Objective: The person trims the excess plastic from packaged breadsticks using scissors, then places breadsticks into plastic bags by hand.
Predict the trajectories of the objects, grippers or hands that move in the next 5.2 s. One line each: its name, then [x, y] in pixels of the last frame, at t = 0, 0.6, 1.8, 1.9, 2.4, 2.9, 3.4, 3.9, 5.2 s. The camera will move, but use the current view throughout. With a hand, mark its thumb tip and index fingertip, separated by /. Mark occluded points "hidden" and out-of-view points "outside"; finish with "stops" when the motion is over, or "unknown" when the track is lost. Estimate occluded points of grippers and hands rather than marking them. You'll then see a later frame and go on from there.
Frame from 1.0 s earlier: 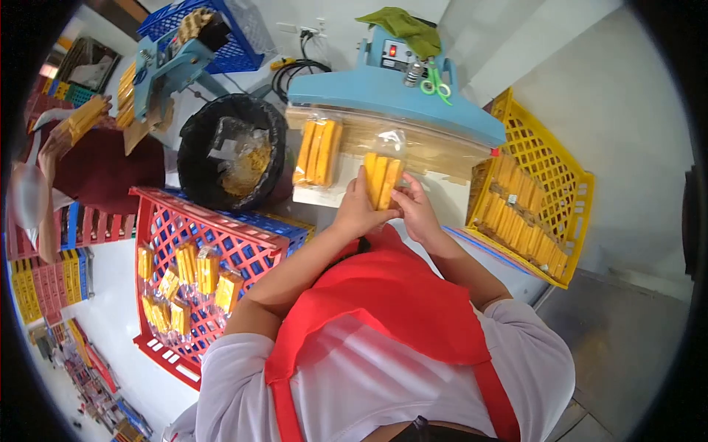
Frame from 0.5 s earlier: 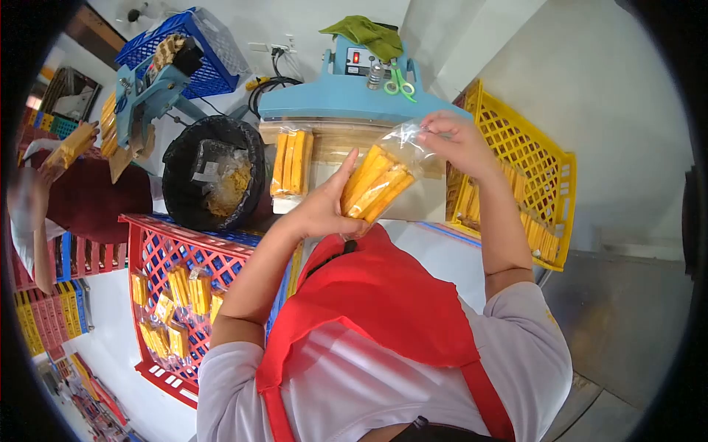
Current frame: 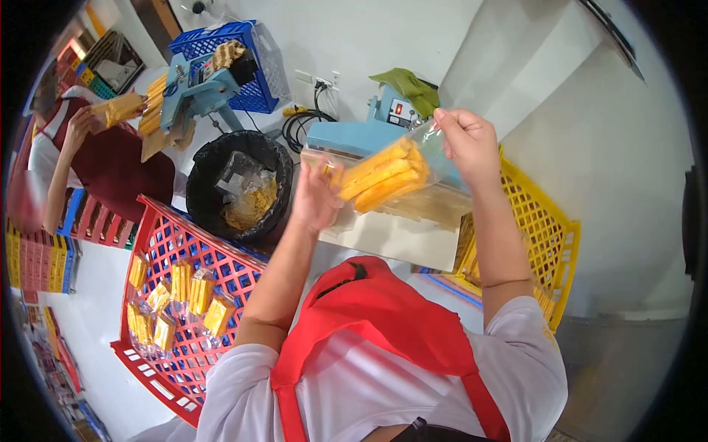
clear plastic bag of breadsticks: [387, 173] [311, 129] [297, 162] [297, 163] [274, 168] [306, 170] [418, 198] [408, 198] [406, 197]
left hand: [302, 163]/[323, 152] [247, 125]/[284, 101] [243, 150]/[266, 131] [242, 153]/[266, 130] [210, 168]/[229, 134] [247, 164]/[268, 130] [374, 170]/[402, 179] [412, 228]/[404, 181] [388, 185]/[389, 181]
right hand: [440, 113]/[436, 131] [410, 152]/[394, 128] [331, 191]/[330, 151] [331, 191]/[327, 155] [343, 197]/[329, 180] [343, 197]/[345, 203] [436, 192]/[443, 188] [408, 215]/[405, 212] [423, 194]/[420, 191]

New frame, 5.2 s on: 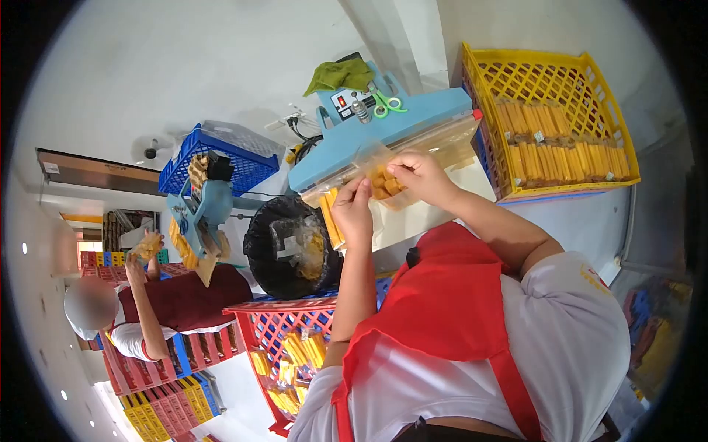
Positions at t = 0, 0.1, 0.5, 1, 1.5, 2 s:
clear plastic bag of breadsticks: [385, 181] [387, 187] [403, 210] [412, 202] [417, 204] [421, 205]
left hand: [364, 183]/[363, 179] [367, 188]/[368, 185] [376, 191]/[374, 191] [375, 182]/[375, 182] [388, 180]/[370, 172] [393, 179]/[397, 171]
right hand: [393, 170]/[390, 168] [397, 173]/[395, 174] [402, 183]/[404, 183] [399, 167]/[399, 168] [405, 167]/[409, 157] [412, 165]/[407, 162]

